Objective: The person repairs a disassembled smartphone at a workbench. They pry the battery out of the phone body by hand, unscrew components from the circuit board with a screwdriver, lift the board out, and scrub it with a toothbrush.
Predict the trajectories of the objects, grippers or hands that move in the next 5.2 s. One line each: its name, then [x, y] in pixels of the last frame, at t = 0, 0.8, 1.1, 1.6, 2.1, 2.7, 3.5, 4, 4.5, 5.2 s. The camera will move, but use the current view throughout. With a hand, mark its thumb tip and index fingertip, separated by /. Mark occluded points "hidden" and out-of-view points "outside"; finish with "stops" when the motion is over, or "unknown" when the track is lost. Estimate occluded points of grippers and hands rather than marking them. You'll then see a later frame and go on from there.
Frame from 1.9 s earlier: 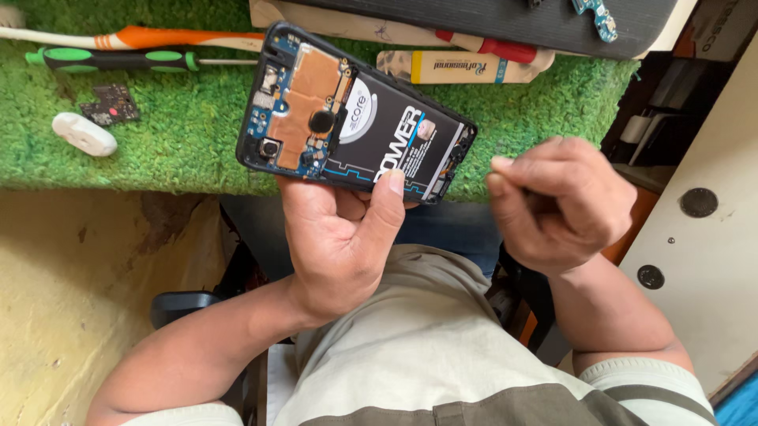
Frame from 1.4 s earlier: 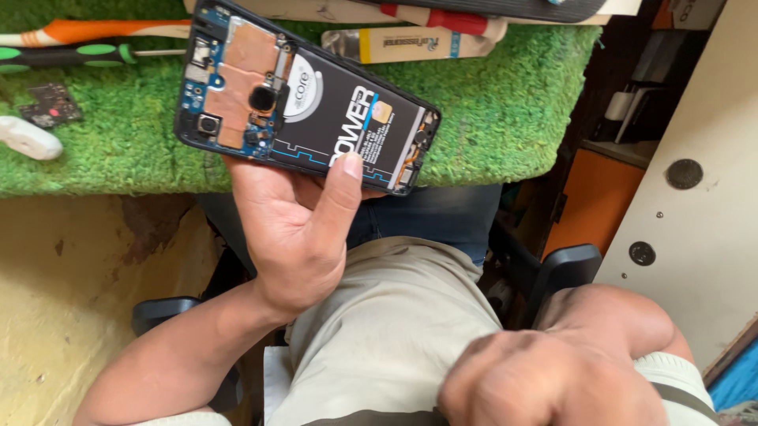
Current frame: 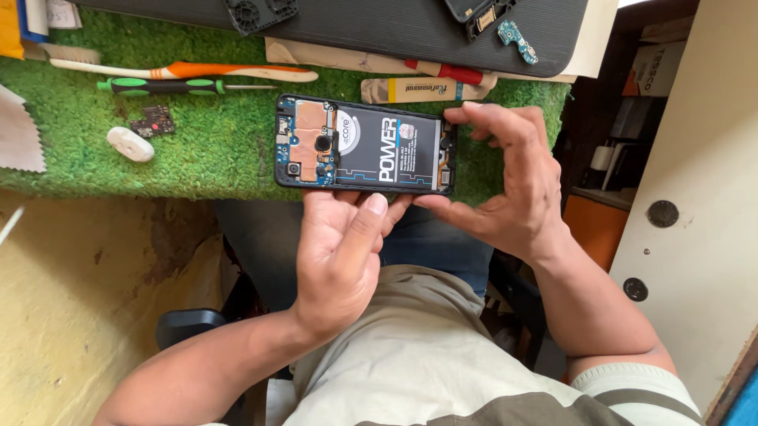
opened smartphone body: [365, 146] [376, 147] [380, 145] [382, 146] stops
black POWER phone battery: [386, 148] [395, 148] [398, 148] [401, 148] [402, 147] [410, 156] [408, 150] [406, 145] [410, 152] [411, 152]
flat metal pry tool with yellow and white label: [423, 90] [423, 90] [423, 90] [423, 90] [423, 90] [423, 90] [430, 89] [473, 164] [485, 127] [480, 118]
left hand: [375, 202]/[354, 146] [434, 269]/[434, 261] [332, 165]/[309, 147] [325, 192]/[297, 110] [339, 187]/[295, 81] [356, 202]/[333, 104] [357, 195]/[335, 99] [390, 197]/[361, 103] [400, 199]/[396, 116] [404, 201]/[399, 118]
right hand: [419, 196]/[471, 105] [431, 191]/[471, 102] [428, 194]/[468, 101] [435, 191]/[471, 104] [433, 190]/[470, 108] [479, 104]/[488, 83] [452, 81]/[456, 72] [482, 149]/[472, 126] [489, 122]/[491, 109] [492, 138]/[461, 119]

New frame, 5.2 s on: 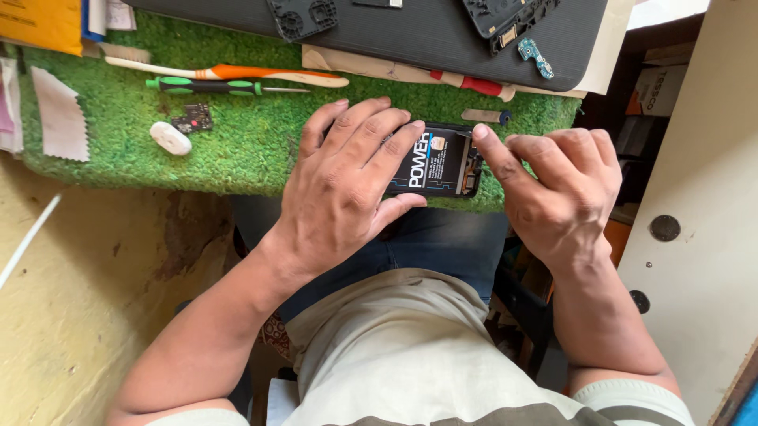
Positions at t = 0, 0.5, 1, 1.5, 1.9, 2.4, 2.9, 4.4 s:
black POWER phone battery: [426, 159] [427, 158] [430, 158] [428, 155] [431, 157] [433, 165] [450, 146] [443, 157]
flat metal pry tool with yellow and white label: [495, 126] [492, 120] [493, 119] [471, 117] [481, 114] [496, 165] [540, 143] [521, 156]
left hand: [416, 206]/[417, 125] [419, 201]/[419, 117] [421, 200]/[421, 121] [421, 195]/[427, 110] [422, 195]/[427, 120] [418, 194]/[427, 132] [424, 201]/[411, 95] [391, 200]/[379, 133]
right hand: [504, 148]/[476, 129] [510, 110]/[485, 103] [500, 111]/[483, 99] [513, 107]/[474, 93] [501, 103]/[474, 104] [467, 176]/[470, 141] [496, 129]/[496, 133] [478, 140]/[483, 139]

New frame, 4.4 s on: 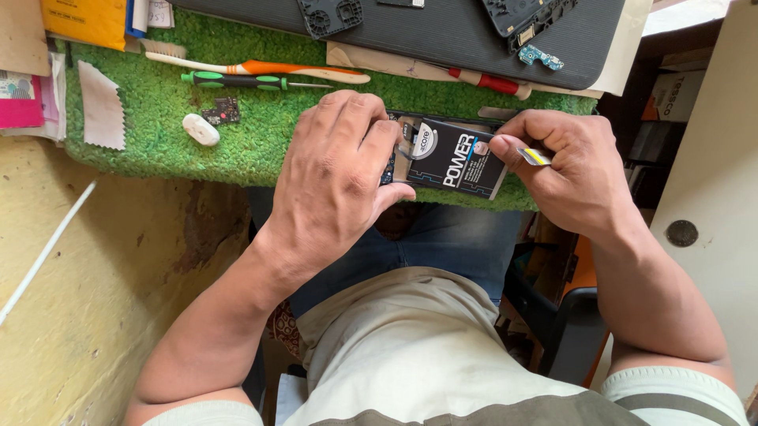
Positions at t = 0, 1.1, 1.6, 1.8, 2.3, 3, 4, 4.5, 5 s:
black POWER phone battery: [457, 157] [465, 151] [482, 179] [472, 188] [466, 188] [466, 178] [475, 146] [467, 94] [454, 16]
flat metal pry tool with yellow and white label: [535, 156] [558, 159] [575, 222] [563, 234] [553, 239] [556, 221] hidden hidden hidden
left hand: [406, 198]/[396, 131] [421, 197]/[395, 117] [412, 170]/[423, 154] [406, 168]/[418, 152] [421, 172]/[423, 168] [418, 164]/[428, 149] [423, 196]/[409, 122] [378, 117]/[359, 118] [377, 150]/[365, 110]
right hand: [493, 141]/[497, 140] [509, 141]/[512, 136] [524, 193]/[526, 189] [513, 198]/[524, 190] [506, 194]/[521, 191] [509, 189]/[506, 189] [533, 148]/[536, 152] unknown

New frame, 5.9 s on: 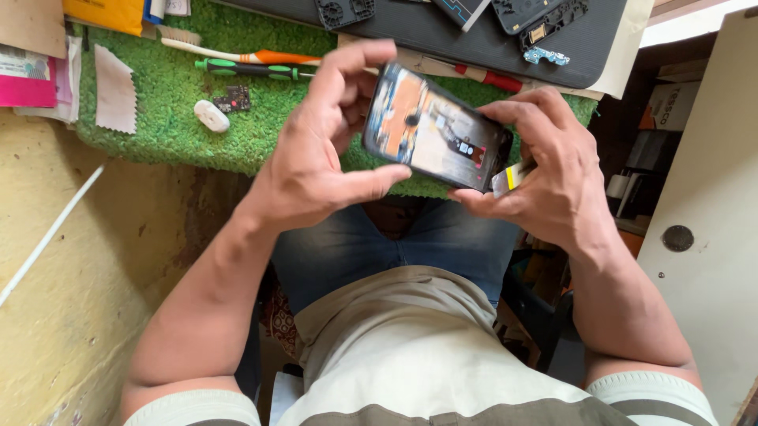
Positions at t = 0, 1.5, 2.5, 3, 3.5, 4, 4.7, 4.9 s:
opened smartphone body: [438, 130] [425, 175] [420, 172] [417, 175] [376, 144] [392, 180] [396, 186] [394, 189]
flat metal pry tool with yellow and white label: [514, 176] [482, 178] [482, 205] [469, 225] [478, 127] [471, 146] stops
red and white screwdriver: [490, 78] [490, 78] [490, 78] [490, 78] [490, 78] [490, 78] [487, 101] [509, 117]
left hand: [403, 181]/[392, 63] [420, 171]/[426, 89] [423, 163]/[430, 122] [431, 159]/[435, 130] [397, 130]/[386, 87] [411, 171]/[398, 129] [418, 180]/[414, 120] [415, 179]/[399, 108]
right hand: [459, 192]/[490, 107] [455, 154]/[464, 142] [461, 172]/[445, 155] [455, 183]/[437, 174] [485, 157]/[471, 100] [517, 103]/[526, 95] [500, 116]/[518, 102] [512, 127]/[541, 110]

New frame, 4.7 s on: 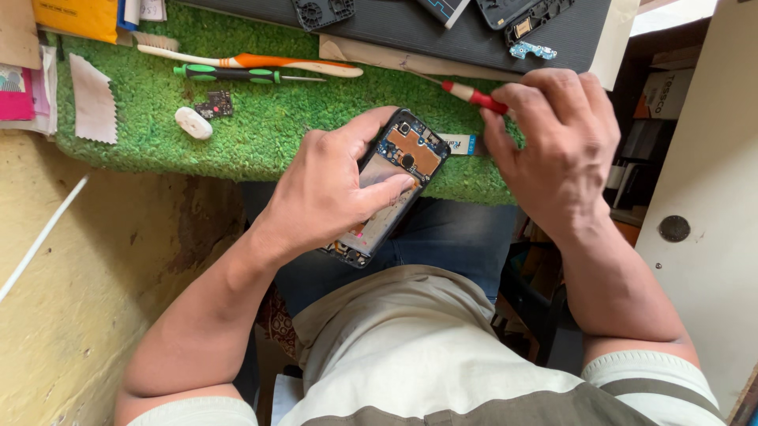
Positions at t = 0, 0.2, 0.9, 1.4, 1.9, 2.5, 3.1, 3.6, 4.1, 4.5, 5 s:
opened smartphone body: [386, 187] [385, 190] [404, 199] stops
red and white screwdriver: [476, 97] [497, 114] [482, 137] [487, 134] [485, 134] [485, 132] [466, 143] [462, 136] [460, 137] [454, 133] [461, 125]
left hand: [409, 179]/[403, 118] [407, 178]/[388, 107] [428, 198]/[422, 113] [428, 197]/[422, 113] [429, 197]/[423, 112] [430, 197]/[422, 114] [432, 200]/[422, 113] [430, 200]/[421, 114] [431, 200]/[422, 112] [427, 194]/[422, 107] [412, 177]/[419, 109]
right hand: [491, 111]/[508, 97] [503, 123]/[532, 105] [486, 139]/[518, 90] [491, 141]/[523, 86] [490, 140]/[524, 84] [491, 140]/[525, 84] [457, 156]/[486, 115] [456, 156]/[478, 108] [441, 156]/[473, 94] [452, 137]/[458, 83] [453, 133]/[474, 77]

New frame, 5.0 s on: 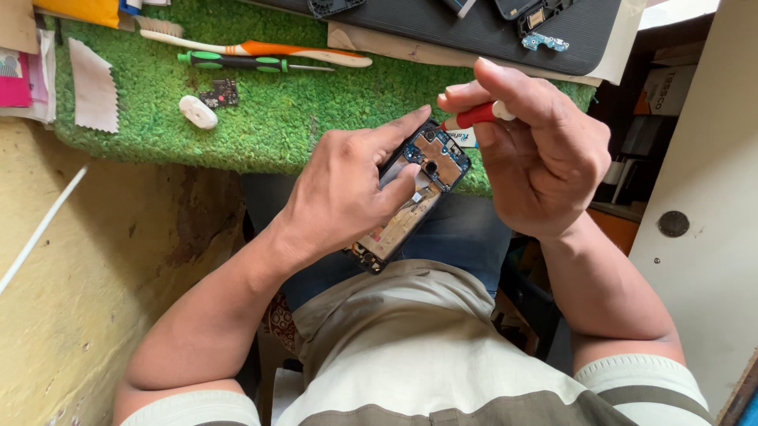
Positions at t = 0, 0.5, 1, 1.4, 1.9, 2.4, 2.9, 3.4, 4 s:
opened smartphone body: [406, 195] [408, 195] [407, 194] [410, 194] [409, 194] [408, 195] [409, 195] [412, 191] [410, 180]
red and white screwdriver: [473, 117] [472, 123] [471, 124] [484, 107] [483, 112] [456, 125] [445, 125] [590, 12] [558, 68]
left hand: [417, 170]/[424, 102] [422, 173]/[430, 101] [421, 170]/[426, 101] [421, 168]/[426, 101] [422, 170]/[429, 101] [424, 168]/[428, 103] [419, 167]/[423, 110] [425, 169]/[427, 103] [416, 153]/[415, 75]
right hand: [461, 125]/[484, 68] [458, 133]/[480, 83] [461, 133]/[488, 86] [483, 106]/[518, 56] [459, 125]/[463, 110] [432, 133]/[443, 124] [431, 131]/[444, 118] [556, 24]/[561, 22] [553, 76]/[551, 27]

